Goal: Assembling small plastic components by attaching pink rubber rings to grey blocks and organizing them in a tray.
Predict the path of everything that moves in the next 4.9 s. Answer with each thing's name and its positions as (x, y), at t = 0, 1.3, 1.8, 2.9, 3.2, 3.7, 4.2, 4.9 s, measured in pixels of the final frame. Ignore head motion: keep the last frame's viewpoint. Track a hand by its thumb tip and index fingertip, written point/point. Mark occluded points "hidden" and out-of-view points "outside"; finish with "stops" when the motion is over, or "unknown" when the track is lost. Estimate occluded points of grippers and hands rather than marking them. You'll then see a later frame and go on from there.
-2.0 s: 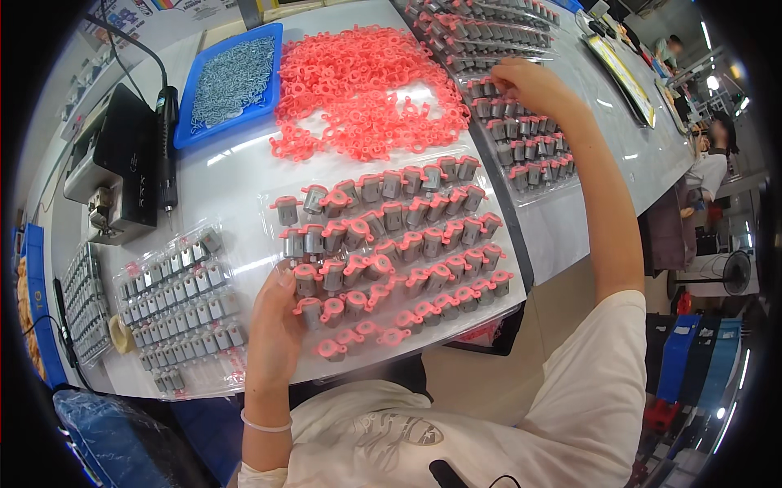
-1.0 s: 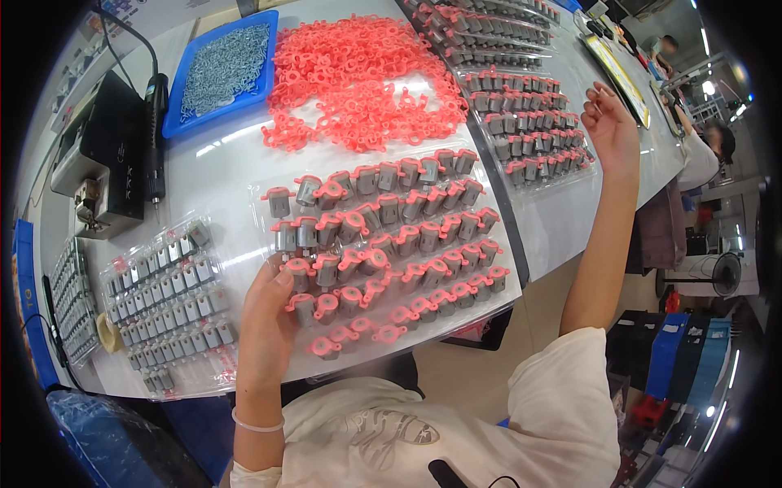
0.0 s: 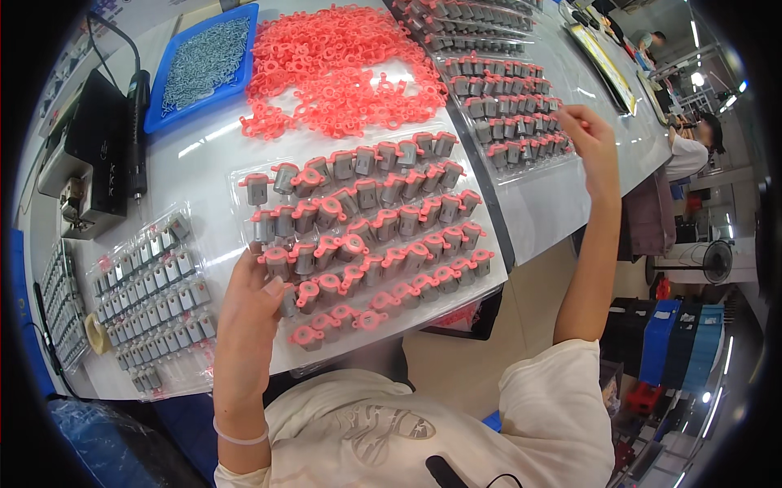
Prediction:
grey block: hidden (325, 390) (292, 417) (288, 415) (294, 409) (301, 412) (292, 422) (297, 423)
pink ring: hidden (354, 383) (276, 420) (281, 417) (290, 411) (292, 426) stops
left hand: (276, 277)/(281, 238) (327, 400)/(314, 374) (296, 422)/(286, 406) (291, 421)/(284, 404) (295, 418)/(286, 400) (304, 424)/(291, 404) (297, 427)/(283, 413) (294, 421)/(283, 411)
right hand: (567, 112)/(559, 111) (327, 415)/(314, 382) (282, 422)/(270, 408) (281, 441)/(280, 422) (300, 429)/(280, 414) (290, 440)/(290, 410) (292, 449)/(289, 422) (296, 446)/(292, 422)

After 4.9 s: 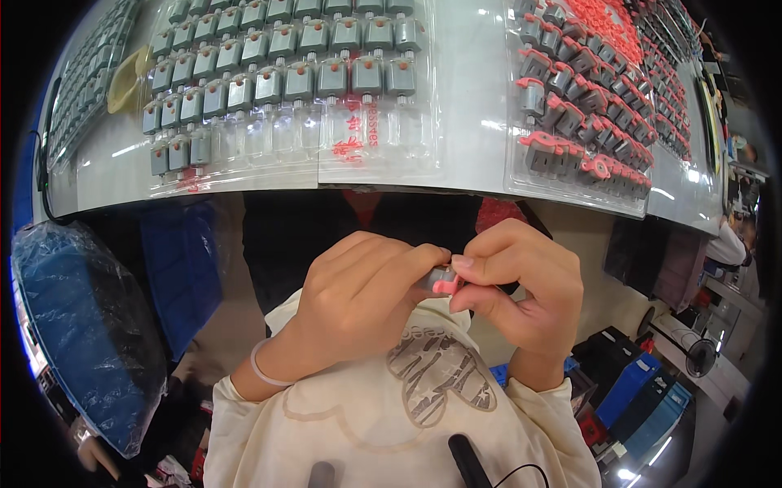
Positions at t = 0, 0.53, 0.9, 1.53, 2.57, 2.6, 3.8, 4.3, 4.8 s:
grey block: (437, 279) (454, 292) (468, 285) (678, 125) hidden hidden hidden hidden hidden
pink ring: (447, 287) (458, 303) (471, 293) (685, 120) hidden hidden hidden hidden hidden
left hand: (422, 279)/(434, 253) (428, 285)/(440, 259) (441, 276)/(462, 245) (460, 255)/(494, 217) (499, 211)/(526, 157) (510, 192)/(530, 128) (534, 140)/(491, 66) (537, 146)/(500, 70) (528, 106)/(482, 40)
right hand: (439, 315)/(465, 269) (447, 314)/(477, 291) (458, 313)/(486, 263) (677, 122)/(677, 113) (655, 140)/(658, 127) (654, 147)/(656, 134) (665, 41)/(661, 34) (669, 89)/(666, 74) (661, 172)/(651, 164)

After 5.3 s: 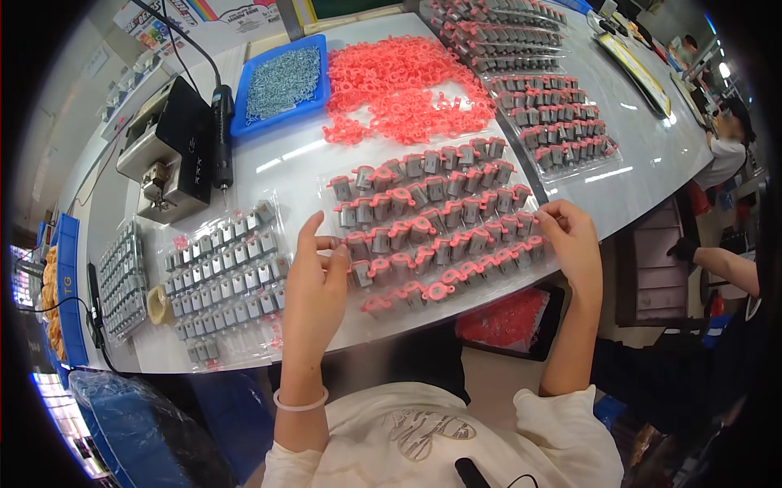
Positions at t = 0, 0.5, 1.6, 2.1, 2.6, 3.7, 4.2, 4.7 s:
clear tray full of grey blocks with pink rings: (434, 223) (435, 226) (459, 206) (572, 116) (558, 115) (547, 112) stops
clear tray of plain grey blocks: (226, 283) (226, 283) (226, 283) (226, 283) (226, 283) (226, 283) (246, 287) (264, 273)
left hand: (337, 248)/(318, 217) (332, 235)/(331, 245) (350, 179)/(347, 197) (518, 67)/(510, 84) (514, 72)/(513, 83) (195, 303)/(189, 277) (188, 350)/(176, 331) (199, 341)/(189, 319)
right hand: (546, 213)/(544, 215) (540, 216)/(538, 214) (559, 196)/(560, 199) (639, 116)/(639, 123) (612, 96)/(610, 102) (539, 234)/(534, 231) (378, 281)/(367, 277) (343, 278)/(341, 248)

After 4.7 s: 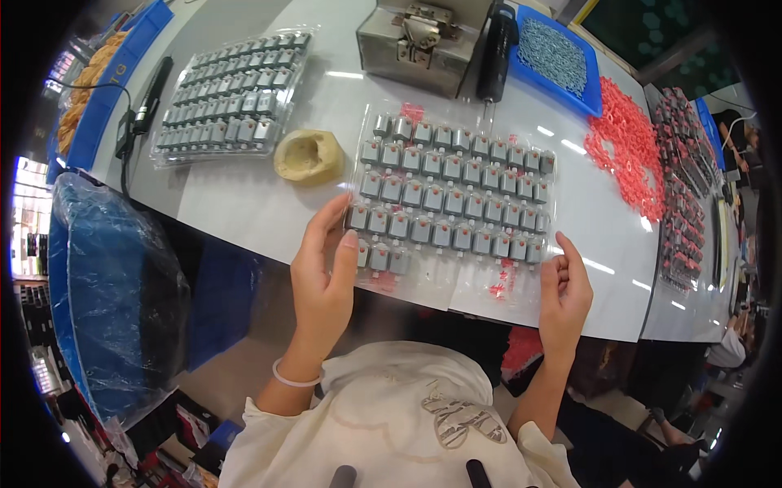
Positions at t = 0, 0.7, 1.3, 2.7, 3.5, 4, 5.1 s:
grey block: (398, 261) (398, 261) (407, 259) (424, 279) (501, 364) (497, 350) (497, 369)
pink ring: hidden hidden hidden hidden (516, 358) (502, 359) (506, 378)
left hand: (349, 235)/(341, 198) (404, 273)/(394, 250) (395, 269)/(392, 246) (414, 286)/(419, 263) (497, 389)/(498, 343) (490, 367)/(500, 336) (498, 385)/(480, 355)
right hand: (550, 266)/(558, 240) (561, 286)/(567, 255) (631, 175)/(631, 160) (597, 294)/(601, 290) (505, 379)/(528, 362) (485, 364)/(514, 350) (499, 401)/(502, 370)

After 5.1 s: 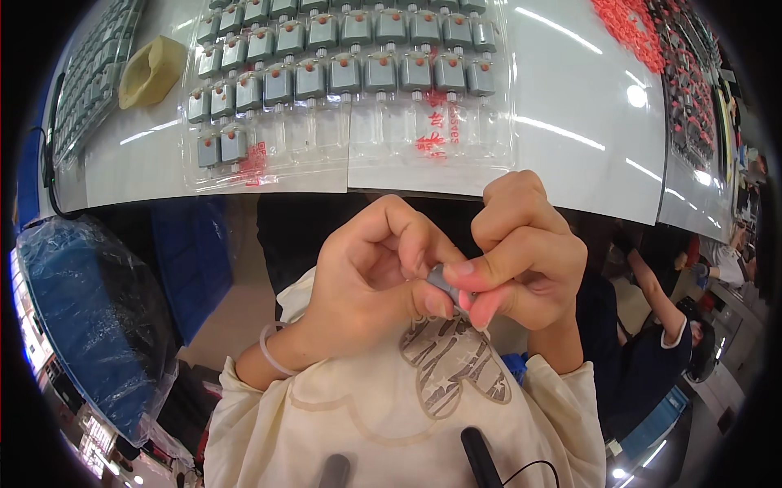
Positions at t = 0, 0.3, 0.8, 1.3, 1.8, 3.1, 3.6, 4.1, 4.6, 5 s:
grey block: (446, 282) (455, 269) (496, 127) stops
pink ring: (466, 296) (476, 272) (500, 109) (492, 108) (500, 110) stops
grey block: (233, 145) (233, 145) (233, 145) (233, 153) (275, 251) (403, 258) (383, 287) (412, 274) (472, 116) (461, 126)
pink ring: hidden hidden hidden hidden hidden (418, 267) (399, 293) (434, 279) (489, 107) (447, 105)
left hand: (452, 310)/(414, 259) (463, 303)/(430, 218) (243, 165)/(226, 133) (259, 161)/(230, 143) (278, 277)/(285, 204) (421, 291)/(417, 229) (419, 314)/(364, 254) (436, 302)/(398, 223) (213, 163)/(201, 130) (237, 156)/(204, 136)
right hand: (464, 335)/(458, 280) (465, 329)/(464, 252) (517, 128)/(524, 99) (511, 146)/(520, 106) outside (456, 270)/(446, 238) (415, 318)/(420, 272) (431, 316)/(437, 237) (501, 132)/(502, 88) (477, 133)/(481, 108)

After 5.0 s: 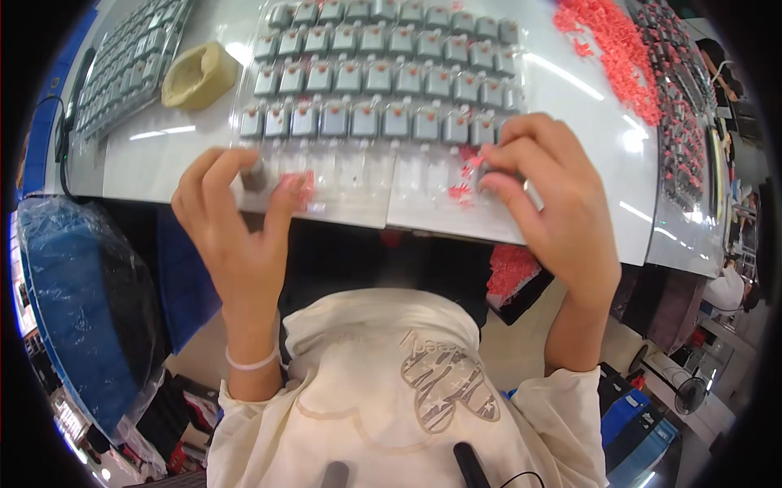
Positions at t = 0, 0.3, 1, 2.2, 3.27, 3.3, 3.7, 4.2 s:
grey block: (253, 176) (223, 200) (336, 264) (425, 294) (447, 303) (452, 295) (468, 180) (464, 182)
pink ring: hidden hidden hidden (444, 294) (461, 310) (465, 305) (471, 166) (469, 166)
left hand: (280, 179)/(253, 154) (241, 201)/(204, 168) (332, 281)/(338, 230) (430, 315)/(429, 273) (457, 352)/(448, 234) (447, 343)/(437, 230) (263, 148)/(253, 103) (275, 153)/(251, 114)
right hand: (500, 185)/(505, 164) (595, 102)/(595, 81) (581, 30)/(581, 22) (462, 297)/(459, 290) (453, 346)/(469, 282) (459, 331)/(474, 273) (480, 184)/(484, 158) (501, 183)/(506, 145)

